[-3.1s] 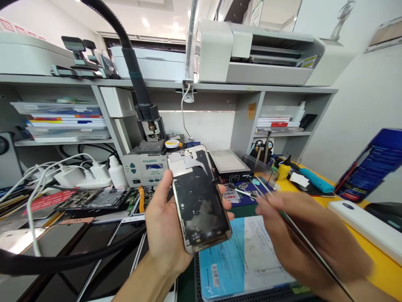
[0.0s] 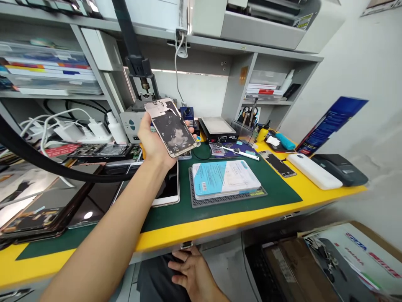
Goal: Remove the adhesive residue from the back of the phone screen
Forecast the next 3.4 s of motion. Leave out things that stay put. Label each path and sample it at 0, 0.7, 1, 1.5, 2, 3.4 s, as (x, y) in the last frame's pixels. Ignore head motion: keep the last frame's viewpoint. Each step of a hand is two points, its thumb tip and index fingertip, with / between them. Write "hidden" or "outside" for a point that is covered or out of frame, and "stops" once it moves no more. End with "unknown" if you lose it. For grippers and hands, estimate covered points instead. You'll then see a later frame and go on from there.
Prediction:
gray desk drawer: (187, 247) (183, 297) outside stops
gray electric glue-removal tool: hidden (202, 287) (202, 287) (202, 287) (202, 287) outside
white film sheet: hidden (206, 252) (209, 256) (206, 266) (203, 264) (198, 285)
right hand: (182, 246)/(178, 246) outside (247, 274)/(246, 277) (240, 289)/(234, 275) (228, 291)/(231, 280) outside

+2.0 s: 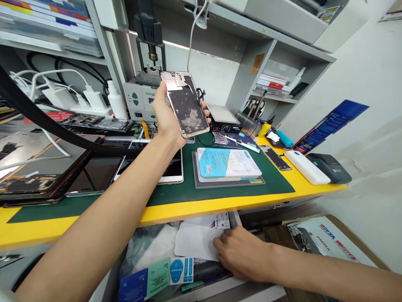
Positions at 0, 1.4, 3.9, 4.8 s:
phone screen assembly: (185, 104) (187, 105) (183, 105) (189, 115)
gray electric glue-removal tool: (209, 272) (207, 288) hidden hidden
white film sheet: (198, 241) (194, 258) (194, 258) hidden
left hand: (164, 80)/(195, 87) (167, 81)/(195, 89) (165, 86)/(199, 91) (175, 93)/(197, 98)
right hand: (220, 263)/(223, 255) (211, 294)/(215, 278) unknown

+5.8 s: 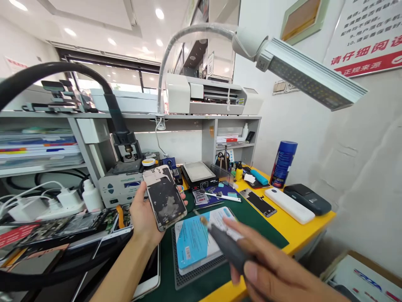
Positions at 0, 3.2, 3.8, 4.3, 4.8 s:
gray electric glue-removal tool: (231, 250) (209, 226) (213, 224) (214, 227) (214, 227)
left hand: (148, 182)/(171, 179) (138, 186)/(169, 182) (140, 185)/(167, 182) (138, 187)/(164, 180) (136, 188)/(166, 181)
right hand: (239, 264)/(220, 226) (200, 229)/(193, 223) (203, 224)/(197, 223) (200, 231)/(196, 224) (201, 229)/(197, 223)

